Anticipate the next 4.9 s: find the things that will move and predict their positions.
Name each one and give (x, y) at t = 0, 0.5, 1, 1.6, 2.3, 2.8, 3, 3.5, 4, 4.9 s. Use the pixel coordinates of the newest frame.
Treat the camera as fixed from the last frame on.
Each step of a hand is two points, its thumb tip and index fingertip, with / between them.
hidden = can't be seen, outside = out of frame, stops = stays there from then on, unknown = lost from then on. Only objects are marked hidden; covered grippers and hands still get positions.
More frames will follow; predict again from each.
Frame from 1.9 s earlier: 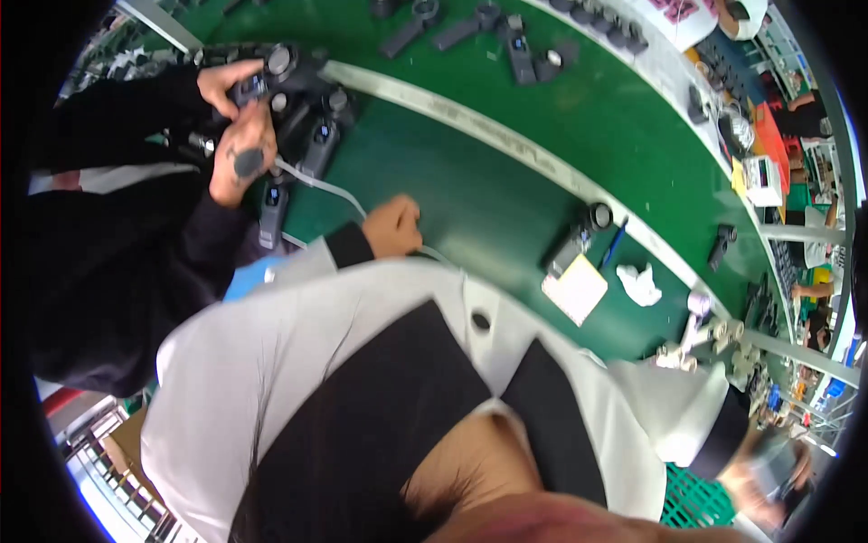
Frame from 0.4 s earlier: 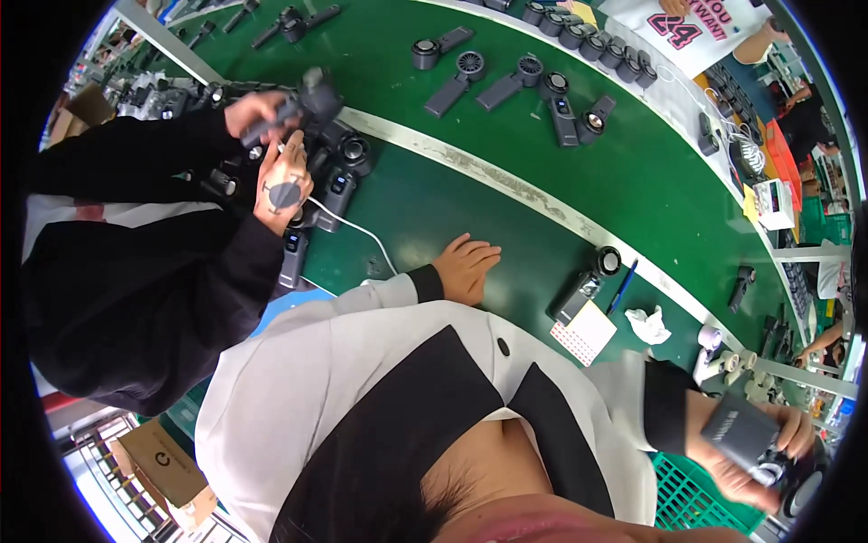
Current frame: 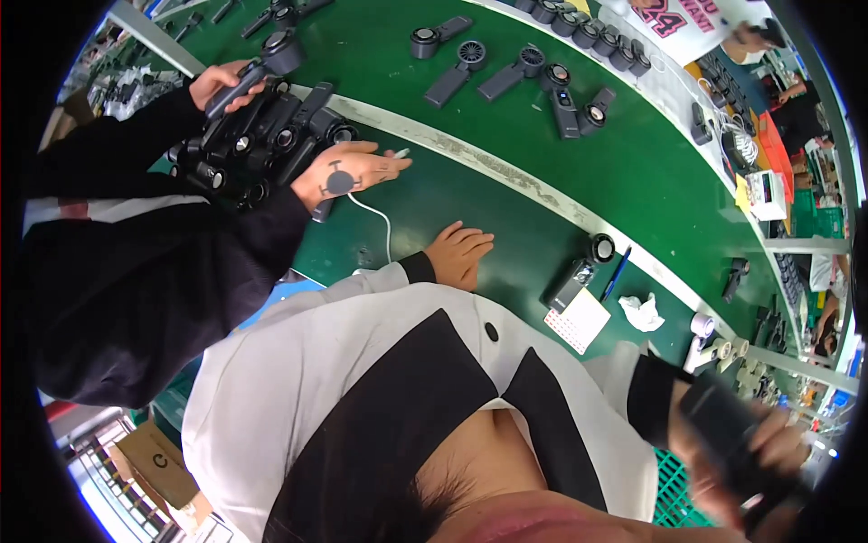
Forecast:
dark gray handheld fan: (739, 448) (776, 430) (741, 450) (769, 456) (775, 447) (765, 427) (734, 486) (792, 460) (735, 297) (670, 45)
left hand: (469, 261)/(486, 246) (474, 258)/(491, 244) (470, 256)/(488, 243) (473, 264)/(489, 249) (474, 260)/(490, 244) (471, 261)/(486, 244) (471, 260)/(487, 244) (475, 268)/(489, 250) (482, 260)/(495, 244) (497, 254)/(507, 238)
right hand: (735, 507)/(773, 480) (742, 514)/(774, 480) (761, 521)/(789, 484) (775, 516)/(792, 487) (768, 511)/(799, 481) (767, 493)/(798, 457) (759, 529)/(781, 501) unknown

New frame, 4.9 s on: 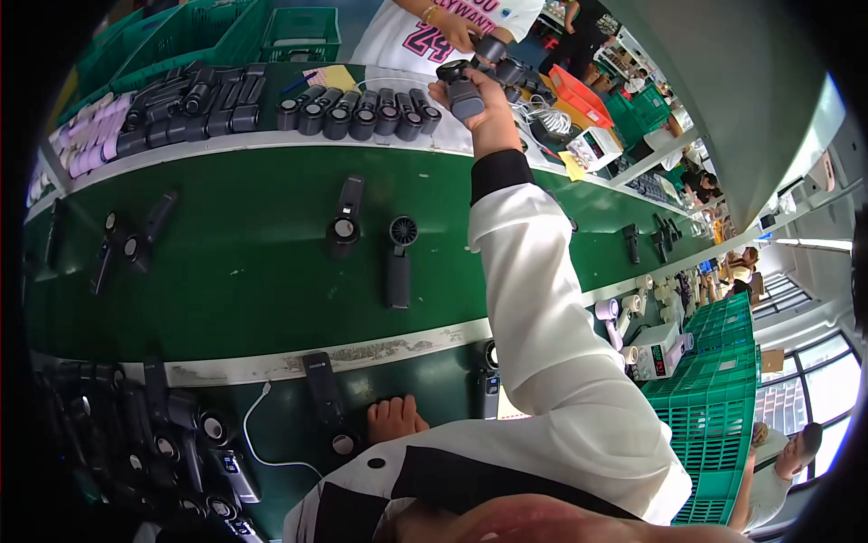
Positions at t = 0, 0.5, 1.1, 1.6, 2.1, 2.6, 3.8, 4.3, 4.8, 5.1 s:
dark gray handheld fan: (330, 403) (330, 403) (330, 403) (330, 403) (330, 403) (330, 403) (346, 394) (343, 396) (371, 386) (381, 364)
left hand: (409, 415)/(408, 399) (410, 415)/(409, 400) (409, 415)/(408, 401) (407, 414)/(405, 398) (406, 414)/(405, 399) (390, 412)/(391, 398) (352, 390)/(313, 360) (345, 387)/(311, 372) (335, 390)/(335, 369) (350, 396)/(353, 374)
right hand: (465, 71)/(453, 74) (464, 78)/(446, 80) (467, 88)/(457, 82) (438, 301)/(428, 293) (425, 356)/(420, 350) (421, 358)/(417, 352) (419, 360)/(417, 354) (420, 360)/(418, 354) (420, 356)/(413, 349) (438, 345)/(408, 350)

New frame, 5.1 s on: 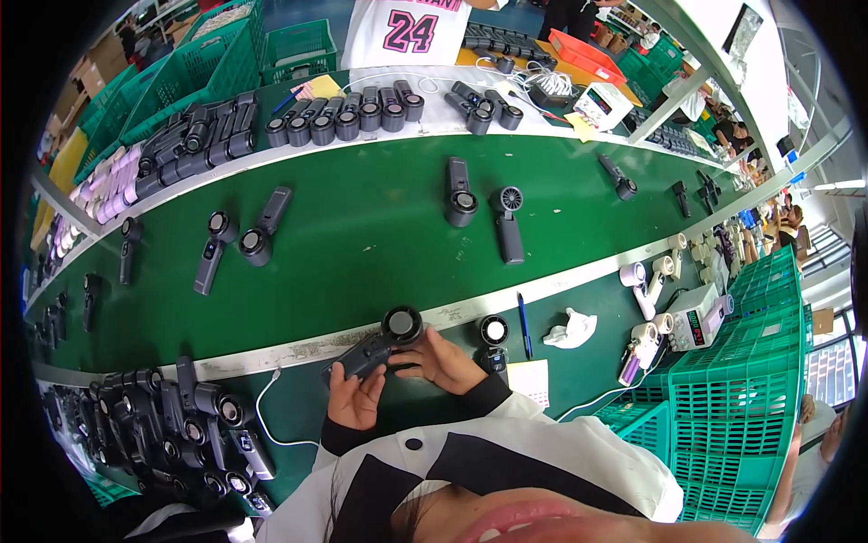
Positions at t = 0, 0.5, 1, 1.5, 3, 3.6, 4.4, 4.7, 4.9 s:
dark gray handheld fan: (376, 346) (410, 366) (398, 376) (390, 371) (330, 448) (321, 461) (316, 448) (309, 454) (305, 467)
dark gray handheld fan with lit display: (494, 350) (494, 350) (494, 350) (494, 350) (493, 353) (492, 350) (491, 381) (452, 395) (429, 405)
left hand: (348, 378)/(353, 358) (403, 400)/(408, 381) (404, 398)/(401, 378) (396, 396)/(393, 365) (335, 466)/(328, 454) (298, 477)/(289, 467) (303, 462)/(294, 454) (310, 458)/(295, 446) (334, 489)/(323, 475)
right hand: (430, 325)/(401, 331) (438, 320)/(411, 333) (418, 336)/(398, 351) (426, 344)/(409, 355) (482, 371)/(501, 352) (479, 364)/(499, 350) (489, 372)/(480, 371) (461, 380)/(453, 382) (437, 391)/(433, 393)

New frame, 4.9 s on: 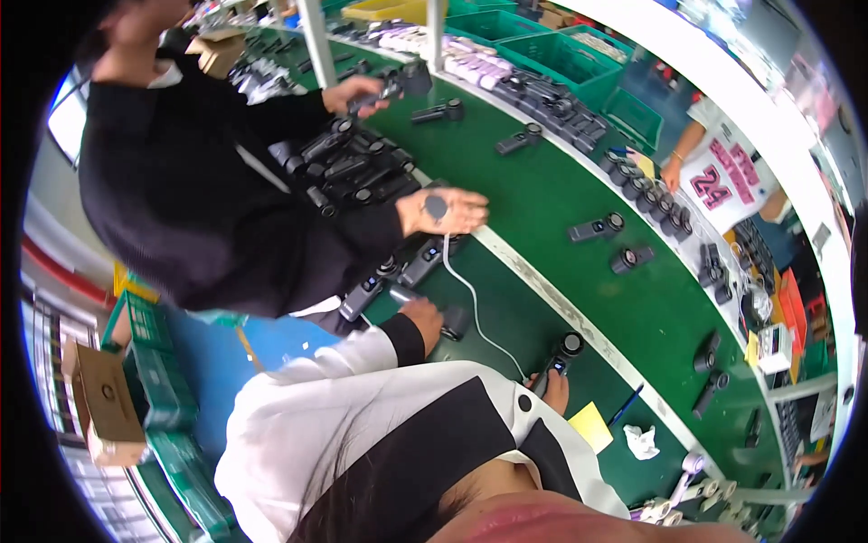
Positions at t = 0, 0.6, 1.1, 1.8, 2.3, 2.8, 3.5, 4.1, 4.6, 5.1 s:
dark gray handheld fan with lit display: (556, 367) (551, 362) (563, 364) (523, 300) (558, 335) (562, 340) (581, 350) stops
dark gray handheld fan: (711, 392) (711, 392) (711, 392) (711, 392) (711, 392) (736, 400) (684, 368) (580, 344) (510, 300) (477, 294)
dark gray handheld fan: (707, 352) (707, 352) (707, 352) (707, 352) (707, 352) (707, 352) (707, 352) (707, 352) (707, 352) (739, 386)
left hand: (428, 342)/(435, 328) (442, 346)/(442, 334) (549, 376)/(550, 368) (502, 303)/(521, 302) (540, 339)/(543, 341) (539, 351)/(551, 341) (618, 315)/(624, 326) (559, 347)/(571, 335) (517, 306)/(526, 310) (502, 314)/(509, 313)
right hand: (557, 373)/(550, 374) (551, 375)/(541, 373) (577, 379)/(559, 389) (632, 283)/(656, 294) (708, 418)/(712, 424) (713, 423)/(721, 430) (680, 387)/(666, 379) (597, 360)/(575, 368) (696, 387)/(697, 398) (726, 398)/(733, 410)

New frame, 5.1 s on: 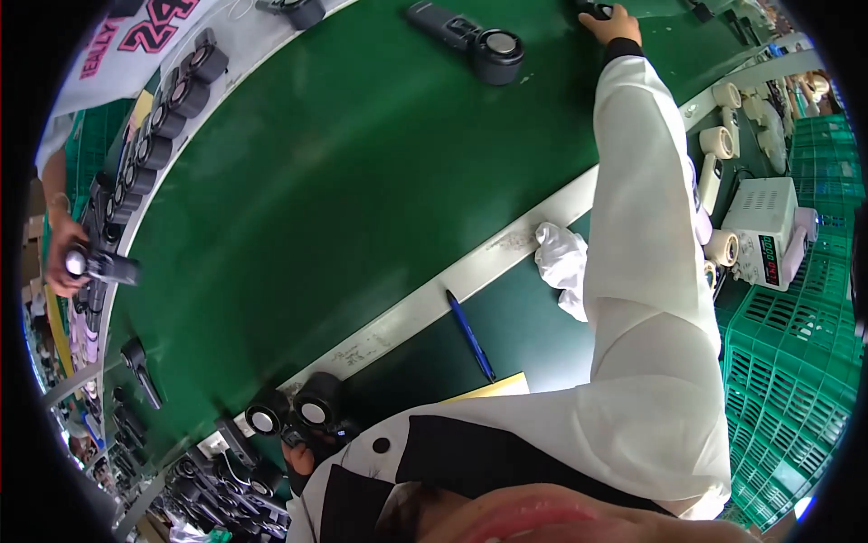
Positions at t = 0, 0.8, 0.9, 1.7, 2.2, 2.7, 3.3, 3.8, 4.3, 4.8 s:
dark gray handheld fan: (287, 428) (321, 528) (315, 533) (332, 516) (326, 459) (278, 421) (265, 460) (267, 474) stops
dark gray handheld fan: (591, 10) outside outside outside (350, 497) (289, 440) (274, 449) (268, 455) stops
white charging cable: (263, 496) (263, 496) (263, 496) (263, 496) (263, 496) (263, 496) (263, 496) (263, 496) (263, 496) (325, 502)
left hand: (302, 441)/(302, 427) (333, 526)/(330, 511) (335, 533)/(330, 522) (360, 523)/(353, 513) (344, 467)/(333, 443) (295, 429)/(280, 416) (286, 466)/(270, 459) (371, 499)/(373, 491) (354, 471)/(350, 456) (299, 495)/(305, 482)
right hand: (581, 17)/(610, 15) (398, 541)/outside outside (348, 515)/(355, 502) (345, 463)/(363, 442) (288, 424)/(300, 394) (283, 430)/(288, 412) (371, 471)/(365, 466) (370, 460)/(365, 456) (392, 509)/(395, 502)

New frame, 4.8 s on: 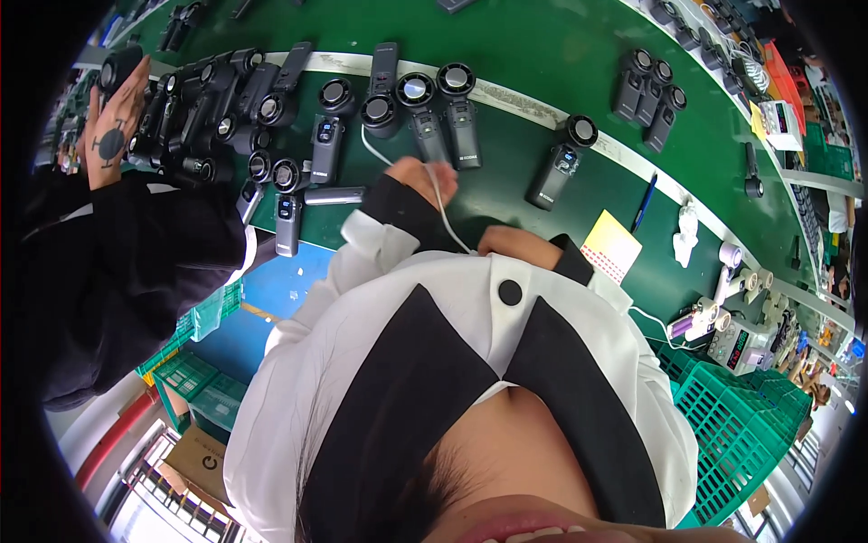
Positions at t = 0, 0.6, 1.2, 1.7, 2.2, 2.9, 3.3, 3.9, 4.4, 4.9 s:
dark gray handheld fan with lit display: (563, 162) (563, 162) (562, 157) (566, 157) (566, 157) (566, 157) (566, 157) (572, 164) (587, 152) (564, 126)
white charging cable: (437, 193) (591, 231) (662, 201) (619, 200) (581, 199) (604, 208) (605, 209) (578, 234) (548, 225) (629, 255)
left hand: (417, 165)/(432, 163) (519, 219)/(527, 222) (551, 184)/(553, 177) (485, 126)/(489, 111) (462, 115)/(462, 109) (529, 192)/(530, 175) (529, 192)/(530, 173) (539, 193)/(534, 192) (559, 179)/(556, 170) (533, 163)/(549, 124)
right hand: (490, 255)/(493, 253) (576, 166)/(539, 160) (644, 172)/(632, 169) (603, 156)/(593, 165) (644, 145)/(644, 148) (676, 152)/(680, 161) (678, 153)/(679, 159) (614, 179)/(612, 183) (567, 185)/(560, 182) (604, 165)/(592, 145)

